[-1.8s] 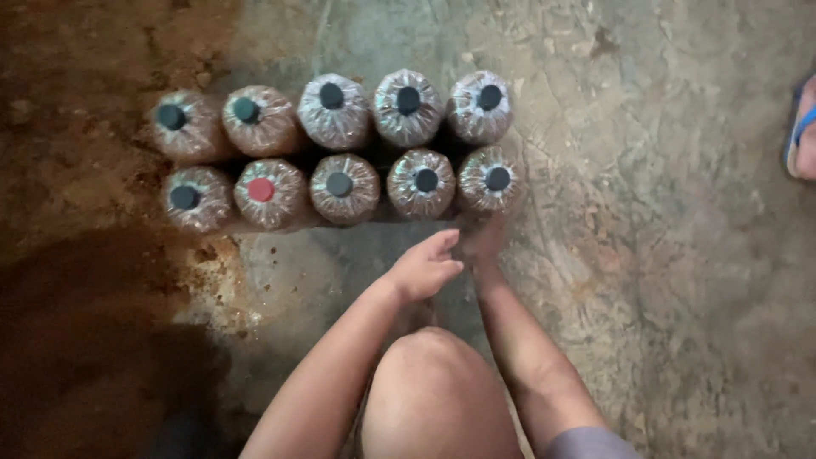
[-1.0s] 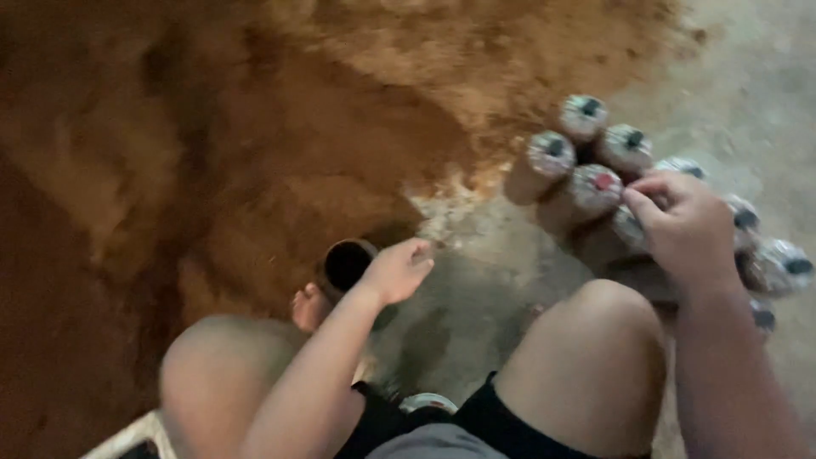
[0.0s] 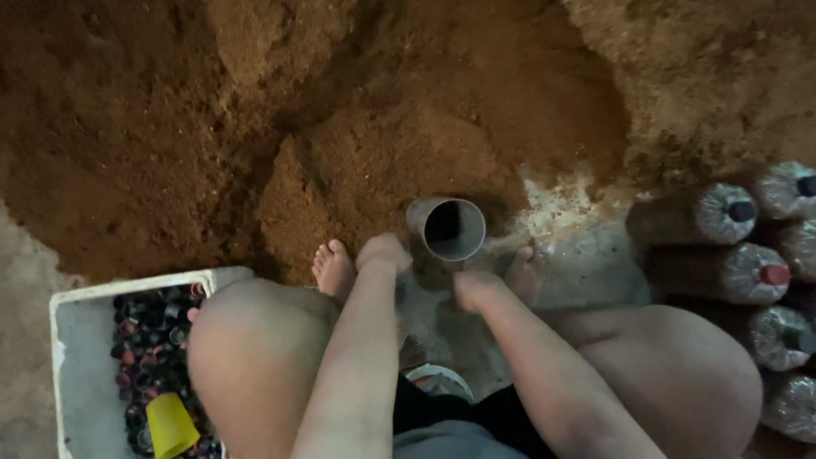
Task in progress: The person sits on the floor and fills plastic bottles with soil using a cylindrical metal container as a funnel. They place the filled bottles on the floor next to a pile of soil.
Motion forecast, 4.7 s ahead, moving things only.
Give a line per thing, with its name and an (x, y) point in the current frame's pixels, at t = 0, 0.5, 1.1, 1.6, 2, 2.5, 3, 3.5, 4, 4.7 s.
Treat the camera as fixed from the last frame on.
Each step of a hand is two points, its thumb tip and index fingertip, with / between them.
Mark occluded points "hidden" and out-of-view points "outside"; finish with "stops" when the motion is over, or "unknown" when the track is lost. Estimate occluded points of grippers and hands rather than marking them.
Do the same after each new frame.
clear plastic bag: hidden hidden hidden hidden (411, 332) (414, 335) (388, 305) (395, 298) (391, 293) (383, 309)
left hand: (404, 256)/(399, 255) (388, 263)/(391, 271) (387, 303)/(385, 302) (406, 326)/(405, 330) (405, 327)/(402, 334) (409, 353)/(404, 346) (367, 312)/(370, 310) (389, 295)/(386, 293) (385, 295)/(387, 300) (380, 316)/(384, 315)
right hand: (460, 301)/(464, 302) (423, 295)/(425, 293) (407, 308)/(416, 309) (425, 323)/(432, 332) (419, 325)/(419, 331) (404, 314)/(413, 320) (402, 301)/(407, 304) (400, 292)/(396, 296) (396, 283)/(392, 281) (391, 294)/(358, 288)

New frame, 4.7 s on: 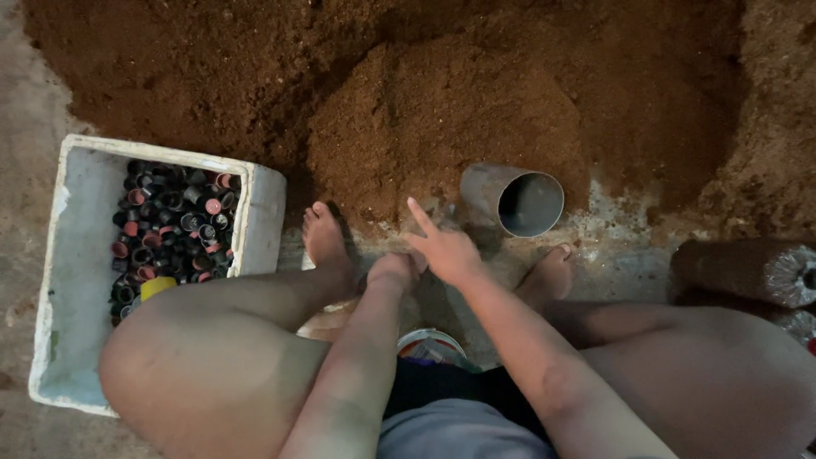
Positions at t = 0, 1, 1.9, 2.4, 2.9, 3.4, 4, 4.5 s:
clear plastic bag: (420, 261) (425, 261) (421, 236) (408, 182) (444, 111) (442, 121) (477, 174) (474, 157)
left hand: (411, 267)/(412, 268) (420, 264)/(416, 268) (425, 285)/(417, 279) (414, 204)/(401, 190) (444, 136)/(386, 79) (462, 168)/(450, 120) (469, 157)/(476, 152) (475, 154)/(444, 163)
right hand: (439, 248)/(405, 232) (438, 264)/(440, 268) (448, 225)/(446, 223) (455, 173)/(446, 166) (424, 189)/(423, 167) (472, 173)/(456, 153) (504, 134)/(475, 176) (491, 168)/(501, 133)

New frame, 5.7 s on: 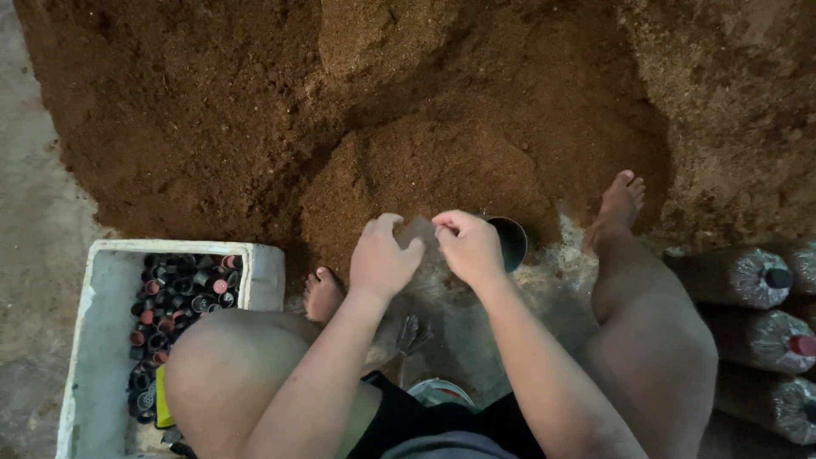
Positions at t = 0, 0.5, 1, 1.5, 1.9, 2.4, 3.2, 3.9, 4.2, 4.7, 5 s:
gray cylindrical tube: (506, 244) (506, 244) (484, 250) (446, 212) (457, 227) (451, 243) (439, 243) (437, 243) (442, 253) (461, 239) (463, 245)
clear plastic bag: (418, 235) (425, 237) (448, 217) (405, 201) (409, 189) (410, 199) (409, 203) (381, 172) (382, 169) (398, 175) (397, 178)
left hand: (421, 241)/(401, 222) (403, 230)/(407, 227) (429, 225)/(432, 230) (403, 221)/(407, 213) (398, 212)/(402, 203) (397, 231)/(403, 221) (388, 224)/(398, 212) (388, 185)/(378, 168) (389, 188)/(378, 166) (402, 211)/(387, 180) (399, 215)/(387, 180)
right hand: (442, 231)/(433, 224) (480, 203)/(476, 198) (500, 219)/(489, 236) (470, 265)/(492, 199) (453, 271)/(495, 206) (445, 274)/(480, 224) (435, 279)/(470, 224) (439, 268)/(474, 205) (438, 274)/(459, 190) (434, 246)/(485, 178) (434, 242)/(480, 180)

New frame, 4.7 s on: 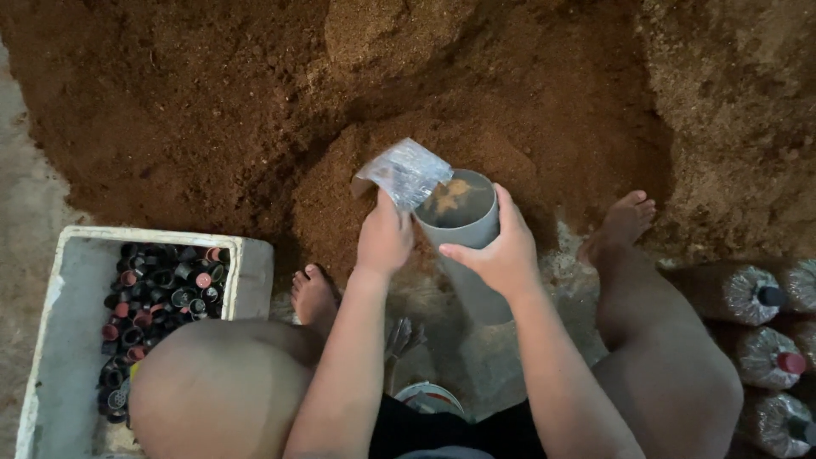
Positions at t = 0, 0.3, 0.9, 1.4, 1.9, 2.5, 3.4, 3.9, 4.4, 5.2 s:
gray cylindrical tube: (467, 246) (468, 252) (466, 256) (473, 249) (476, 256) (461, 272) (449, 254) (457, 255) (460, 255) (470, 251)
clear plastic bag: (403, 175) (402, 177) (405, 181) (398, 183) (423, 191) (420, 183) (439, 153) (455, 151) (454, 147) (478, 161)
left hand: (406, 212)/(391, 179) (403, 217)/(391, 179) (406, 228)/(400, 187) (405, 223)/(394, 183) (418, 233)/(414, 186) (458, 241)/(408, 186) (442, 204)/(406, 154) (455, 201)/(411, 153) (477, 229)/(421, 152) (499, 246)/(445, 155)
right hand: (438, 251)/(493, 183) (438, 248)/(488, 185) (438, 263)/(476, 188) (446, 251)/(490, 183) (446, 256)/(489, 187) (451, 253)/(475, 193) (448, 220)/(497, 168) (455, 209)/(500, 174) (465, 213)/(503, 161) (516, 187)/(509, 179)

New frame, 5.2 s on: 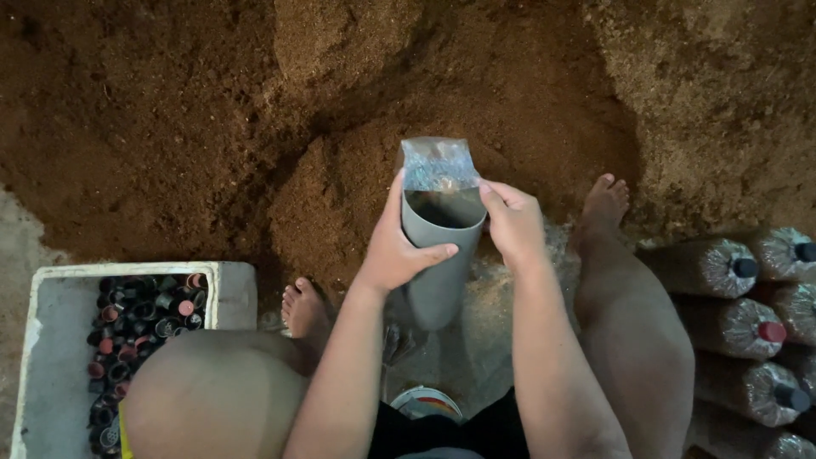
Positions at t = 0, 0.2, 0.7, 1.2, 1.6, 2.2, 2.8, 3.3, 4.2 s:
left hand: (464, 248)/(404, 162) (456, 238)/(390, 158) (457, 234)/(386, 154) (453, 234)/(383, 163) (458, 234)/(384, 170) (450, 226)/(382, 168) (401, 199)/(395, 170) (404, 199)/(397, 172) (424, 206)/(405, 175)
right hand: (479, 186)/(472, 178) (480, 188)/(472, 175) (455, 215)/(471, 174) (460, 209)/(481, 181) (472, 206)/(490, 183) (458, 218)/(486, 186) (465, 220)/(488, 186) (459, 221)/(485, 193) (459, 218)/(488, 196)

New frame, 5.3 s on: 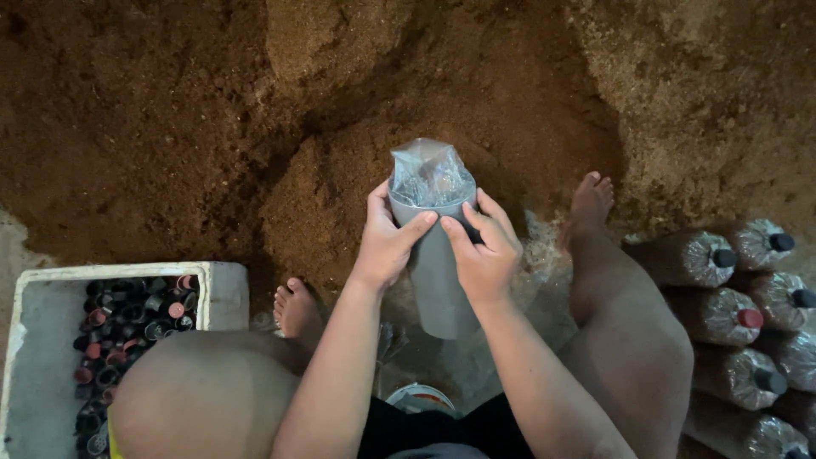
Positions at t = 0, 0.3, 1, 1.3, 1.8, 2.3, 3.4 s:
gray cylindrical tube: (440, 261) (435, 268) (426, 261) (424, 246) (434, 246) (427, 253) (437, 242)
clear plastic bag: (430, 173) (435, 173) (419, 169) (414, 151) (422, 159) (420, 166) (434, 149)
left hand: (437, 213)/(400, 181) (424, 200)/(404, 173) (412, 190)/(383, 166) (421, 205)/(376, 157) (415, 209)/(387, 181) (408, 165)/(398, 166) (409, 202)/(393, 167)
right hand: (447, 217)/(467, 202) (450, 212)/(487, 181) (445, 183)/(465, 159) (471, 155)/(453, 153) (459, 172)/(463, 158) (448, 170)/(455, 159) (452, 190)/(474, 155)

